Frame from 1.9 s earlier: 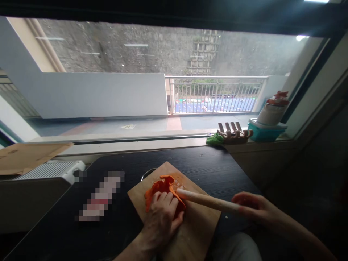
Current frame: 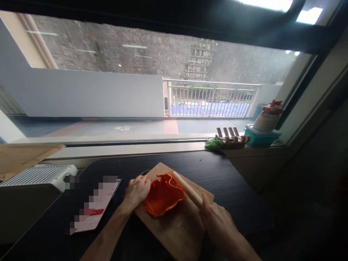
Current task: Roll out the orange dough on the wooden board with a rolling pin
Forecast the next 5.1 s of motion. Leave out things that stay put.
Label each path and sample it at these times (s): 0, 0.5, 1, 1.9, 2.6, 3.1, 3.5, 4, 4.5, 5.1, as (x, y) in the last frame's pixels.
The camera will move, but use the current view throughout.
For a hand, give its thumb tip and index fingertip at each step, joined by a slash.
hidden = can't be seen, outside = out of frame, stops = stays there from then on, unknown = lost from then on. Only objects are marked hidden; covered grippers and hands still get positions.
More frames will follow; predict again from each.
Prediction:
wooden rolling pin: (191, 192) (213, 186) (199, 203) (204, 199) (190, 207) (198, 202) (187, 205) (188, 201) (202, 187) (202, 159)
orange dough: (163, 196) (176, 196) (173, 198) (170, 200) (166, 200) (166, 200) (165, 200) (167, 201) (173, 201) (172, 200)
wooden cutting board: (173, 212) (178, 201) (178, 203) (178, 203) (178, 203) (178, 203) (178, 203) (178, 203) (178, 205) (166, 203)
left hand: (149, 183)/(151, 183) (173, 186)/(174, 171) (170, 191)/(176, 175) (174, 191)/(178, 184) (160, 196)/(157, 174) (163, 195)/(157, 175) (164, 196)/(158, 175) (166, 196)/(159, 176) (161, 188)/(154, 175) (166, 191)/(163, 175)
right hand: (205, 209)/(202, 194) (221, 206)/(216, 193) (214, 227)/(207, 208) (217, 227)/(209, 207) (203, 237)/(199, 213) (204, 233)/(199, 210) (202, 236)/(198, 211) (199, 228)/(195, 205) (209, 204)/(206, 189) (214, 148)/(213, 149)

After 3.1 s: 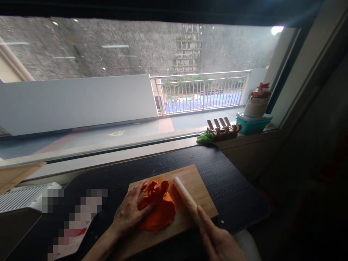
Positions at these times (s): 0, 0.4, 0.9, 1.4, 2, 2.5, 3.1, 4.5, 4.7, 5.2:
wooden rolling pin: (190, 203) (179, 208) (179, 203) (194, 186) (188, 158) (183, 154) (180, 162) (184, 169) (190, 164) (202, 179)
orange dough: (157, 206) (156, 206) (158, 206) (165, 205) (161, 205) (161, 206) (161, 206) (160, 207) (162, 205) (160, 206)
wooden cutting board: (166, 208) (166, 208) (166, 208) (169, 209) (157, 208) stops
left hand: (152, 201)/(146, 180) (154, 202)/(147, 180) (156, 202)/(147, 181) (149, 194)/(143, 181) (154, 196)/(151, 180) (155, 198)/(151, 181) (154, 198)/(150, 181) (155, 198)/(150, 181) (154, 198)/(150, 179) (163, 191)/(165, 194)
right hand: (197, 236)/(192, 211) (195, 240)/(191, 212) (191, 232)/(186, 207) (201, 204)/(198, 187) (199, 144)/(200, 145) (187, 127)/(191, 126) (182, 134)/(185, 132) (193, 140)/(196, 138) (195, 140)/(199, 138) (219, 167)/(220, 170)

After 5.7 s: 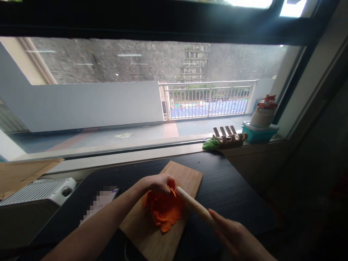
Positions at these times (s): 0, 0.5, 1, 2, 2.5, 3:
wooden rolling pin: (199, 208) (196, 209) (199, 222) (199, 212) (188, 204) (209, 199)
orange dough: (164, 207) (163, 207) (162, 209) (170, 206) (171, 207) (176, 207)
wooden cutting board: (164, 211) (164, 211) (164, 211) (168, 214) (171, 216) (171, 216)
left hand: (170, 196)/(173, 194) (166, 198)/(171, 195) (148, 193)/(150, 186) (164, 190)/(162, 196) (155, 193)/(158, 198) (170, 185)/(175, 181)
right hand: (219, 227)/(210, 207) (217, 232)/(207, 210) (221, 248)/(212, 224) (223, 242)/(213, 216) (205, 227)/(195, 205) (225, 226)/(217, 204)

